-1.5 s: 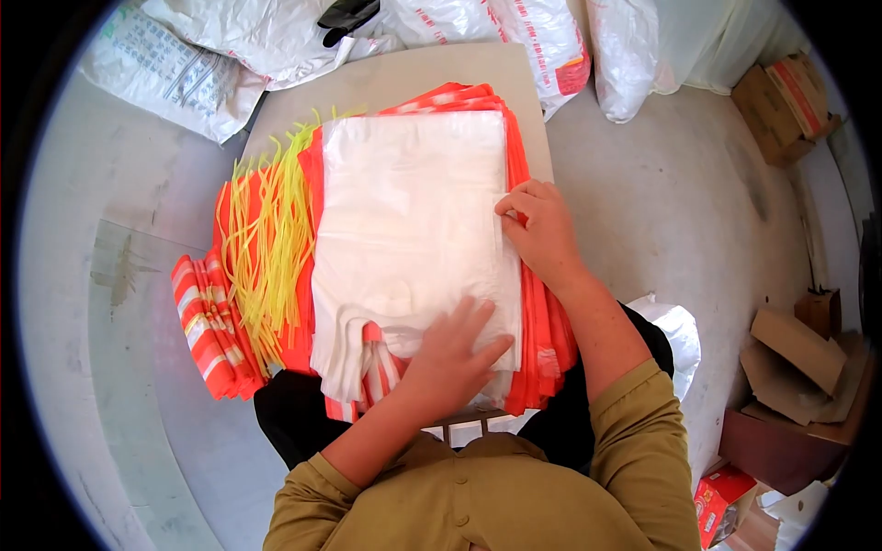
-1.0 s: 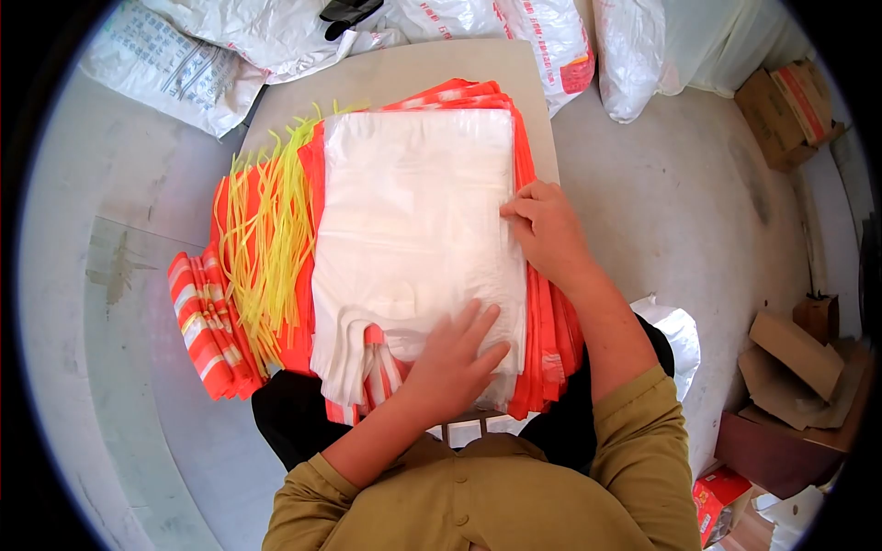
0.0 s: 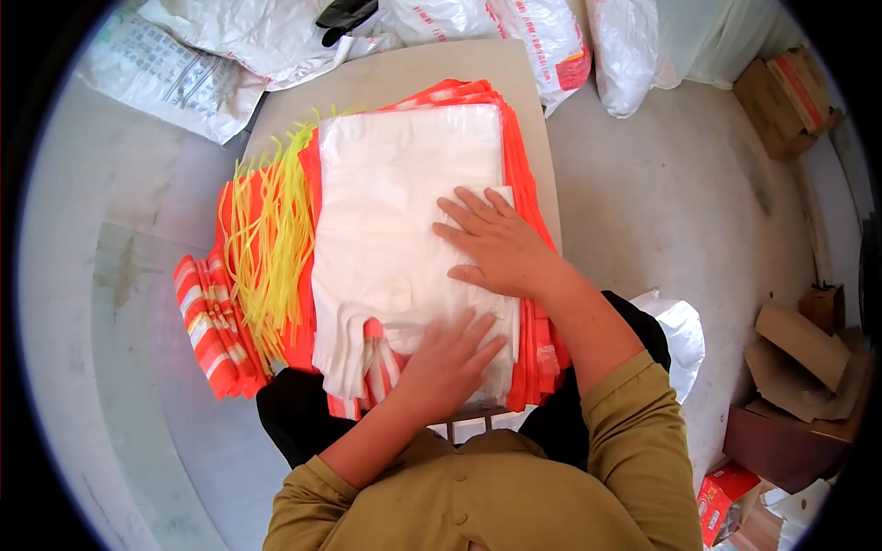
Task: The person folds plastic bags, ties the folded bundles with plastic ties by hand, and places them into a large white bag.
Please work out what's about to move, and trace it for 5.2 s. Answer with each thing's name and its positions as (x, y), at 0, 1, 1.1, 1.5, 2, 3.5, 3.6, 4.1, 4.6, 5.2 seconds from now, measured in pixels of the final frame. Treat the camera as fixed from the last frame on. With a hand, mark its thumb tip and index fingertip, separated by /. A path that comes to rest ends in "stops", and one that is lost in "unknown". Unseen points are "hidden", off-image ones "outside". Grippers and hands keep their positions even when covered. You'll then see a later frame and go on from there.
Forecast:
folded white plastic bag bundle: (481, 280) (478, 301) (478, 301) (477, 291) (482, 291) (508, 277) (517, 266) (632, 221) (489, 283) (481, 284)
yellow plastic tie: hidden hidden hidden hidden (282, 288) (395, 294) (396, 293) (442, 272) (435, 267) (434, 277)
left hand: (479, 376)/(498, 342) (301, 308)/(297, 287) (303, 299)/(299, 277) (304, 278)/(303, 266) (277, 275)/(282, 266) (398, 291)/(405, 290) (395, 289)/(403, 288) (439, 273)/(447, 268) (478, 303)/(469, 273) (471, 313)/(441, 259)
right hand: (454, 270)/(440, 224) (461, 287)/(452, 242) (461, 280)/(452, 239) (479, 249)/(478, 207) (498, 249)/(508, 193) (508, 253)/(548, 176) (516, 243)/(561, 174) (654, 205)/(673, 146) (499, 260)/(521, 186) (555, 261)/(548, 250)

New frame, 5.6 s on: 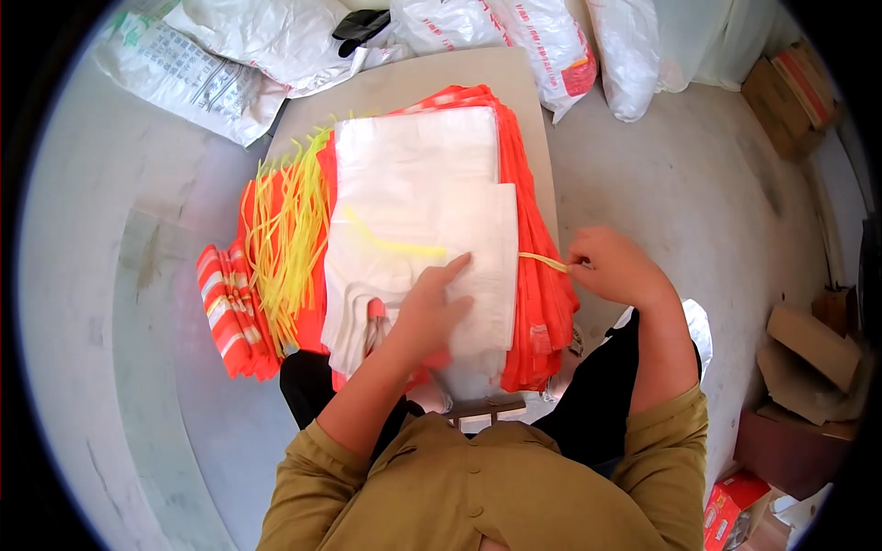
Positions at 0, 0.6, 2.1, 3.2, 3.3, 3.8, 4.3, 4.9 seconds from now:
yellow plastic tie: (444, 252) (506, 250) (471, 259) (463, 248) (466, 244) (461, 243) (460, 256) (459, 258)
left hand: (465, 302)/(464, 257) (469, 298)/(464, 257) (452, 273)/(464, 249) (455, 258)/(452, 253) (455, 255)/(452, 251) (452, 254)/(452, 251) (449, 263)/(433, 267) (450, 263)/(434, 270)
right hand: (578, 265)/(581, 268) (530, 257)/(517, 259) (466, 268)/(457, 256) (490, 238)/(471, 224) (492, 240)/(470, 225) (481, 254)/(469, 247) (522, 248)/(523, 247) (477, 250)/(492, 257)

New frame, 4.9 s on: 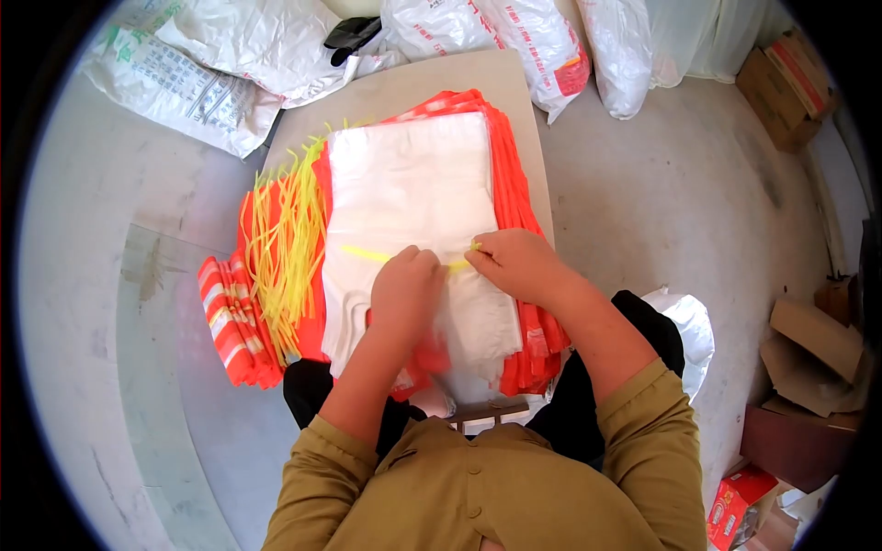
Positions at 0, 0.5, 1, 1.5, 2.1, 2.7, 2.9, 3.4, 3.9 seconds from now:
yellow plastic tie: (453, 264) (473, 258) (477, 255) (450, 259) (463, 255) (465, 254) (465, 253) (467, 256) (439, 262)
left hand: (445, 270)/(429, 277) (469, 278)/(473, 268) (458, 263)/(460, 250) (453, 250)/(451, 255) (461, 269)/(456, 260) (460, 265)/(455, 260) (458, 266)/(455, 260) (442, 261)/(441, 252) (442, 284)/(443, 265)
right hand: (470, 256)/(486, 262) (474, 265)/(481, 261) (469, 261)/(471, 255) (474, 259)/(463, 249) (477, 254)/(464, 246) (475, 259)/(468, 239) (487, 257)/(475, 231) (516, 258)/(507, 236) (492, 266)/(475, 243)

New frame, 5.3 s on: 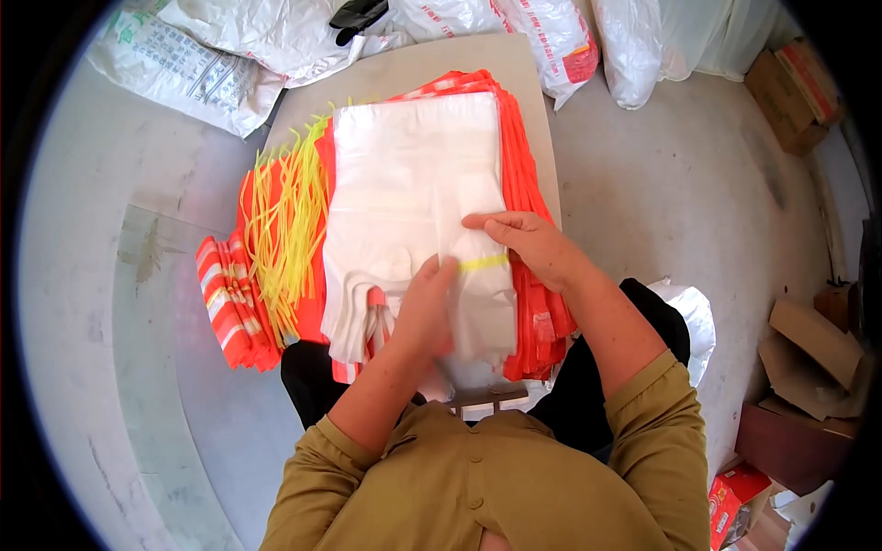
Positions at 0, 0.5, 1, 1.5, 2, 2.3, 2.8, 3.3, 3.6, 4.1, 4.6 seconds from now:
folded white plastic bag bundle: (478, 273) (479, 272) (471, 278) (475, 271) (471, 271) (472, 271) (476, 273) (487, 264) (489, 263) (500, 284) (716, 334)
yellow plastic tie: (481, 263) (483, 265) (481, 271) (476, 263) (471, 261) (471, 263) (473, 266) (476, 253) (487, 255) (491, 274) (715, 325)
left hand: (451, 260)/(460, 255) (457, 256)/(469, 255) (461, 260)/(466, 251) (458, 261)/(468, 256) (450, 257)/(460, 254) (445, 253)/(458, 254) (473, 284)/(466, 264) (478, 300)/(477, 287) (478, 300)/(479, 283) (501, 339)/(488, 289) (449, 400)/(457, 386)
right hand: (484, 224)/(463, 224) (485, 220)/(460, 219) (483, 234)/(468, 234) (490, 247)/(470, 219) (492, 252)/(471, 218) (491, 256)/(471, 218) (492, 252)/(475, 213) (483, 249)/(466, 214) (517, 205)/(517, 167) (516, 297)/(502, 257) (711, 360)/(723, 330)

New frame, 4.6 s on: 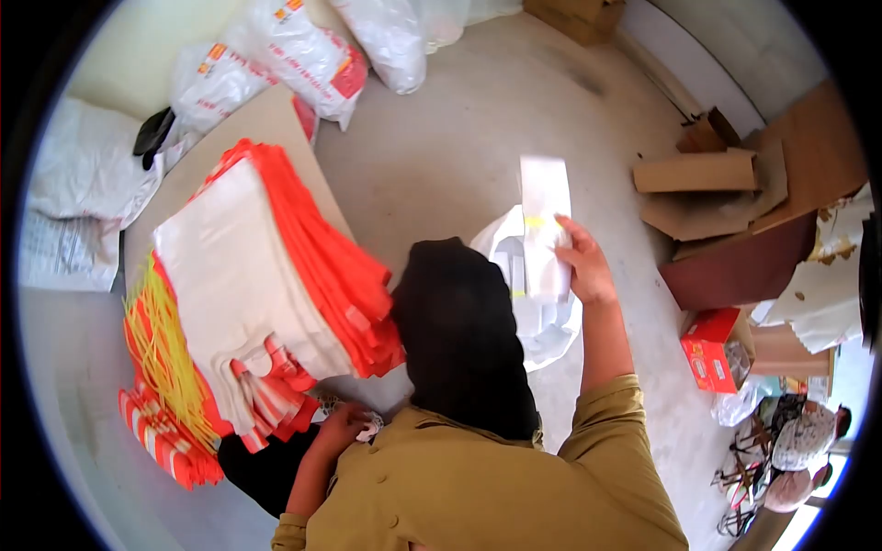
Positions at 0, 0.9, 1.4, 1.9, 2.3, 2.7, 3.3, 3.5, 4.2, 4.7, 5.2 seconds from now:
folded white plastic bag bundle: (546, 229) (526, 292) (527, 296) (526, 298) (526, 294) (527, 290) hidden hidden hidden hidden hidden
yellow plastic tie: (539, 222) (522, 293) (526, 295) (525, 299) (525, 295) (522, 291) hidden hidden hidden hidden hidden
left hand: (362, 425)/(363, 409) (359, 430)/(357, 423) (363, 429)/(354, 433) (358, 437)/(351, 444) (360, 438)/(351, 445) (357, 446)/(348, 453) (374, 416)/(373, 413) (376, 413)/(374, 405) (374, 413)/(373, 404) (378, 413)/(377, 404) (386, 412)/(388, 401)
right hand: (556, 252)/(553, 221) (531, 304)/(528, 287) (540, 313)/(535, 302) (524, 322)/(521, 309) (519, 308)/(515, 294) (519, 300)/(518, 287) (506, 263)/(504, 257) (509, 208)/(503, 200) (397, 247)/(398, 246) (390, 255)/(392, 251) (394, 256)/(390, 254)

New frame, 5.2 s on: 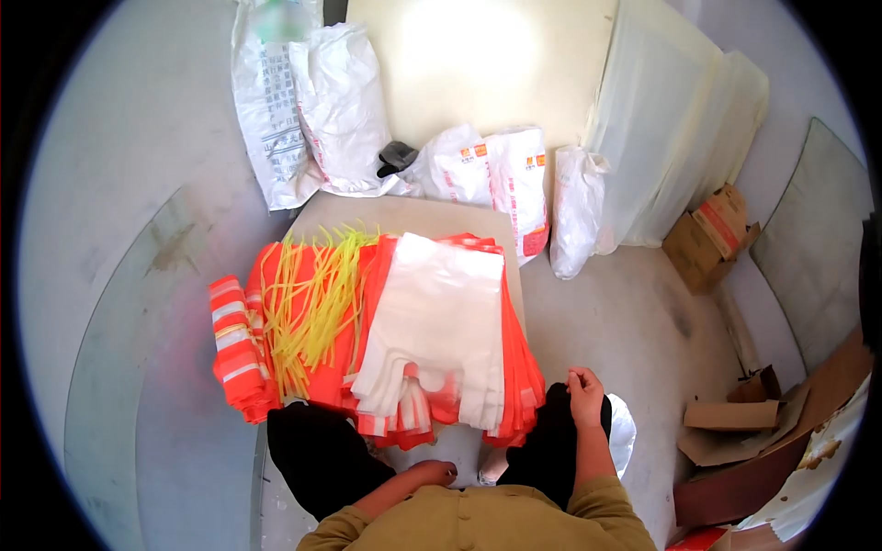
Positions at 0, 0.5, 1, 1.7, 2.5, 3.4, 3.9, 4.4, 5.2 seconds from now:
left hand: (453, 481)/(454, 477) (450, 485)/(451, 480) (478, 479)/(480, 472) (421, 346)/(421, 325) (421, 358)/(425, 350) (371, 314)/(372, 307) (376, 356)/(370, 322) (393, 374)/(401, 352) (428, 341)/(430, 330)
right hand: (571, 373)/(567, 372) (579, 395)/(584, 385) (578, 393)/(582, 385) (566, 389)/(566, 384) (516, 390)/(517, 374) (444, 339)/(444, 336) (437, 356)/(437, 350) (457, 371)/(452, 363) (451, 385)/(446, 379)

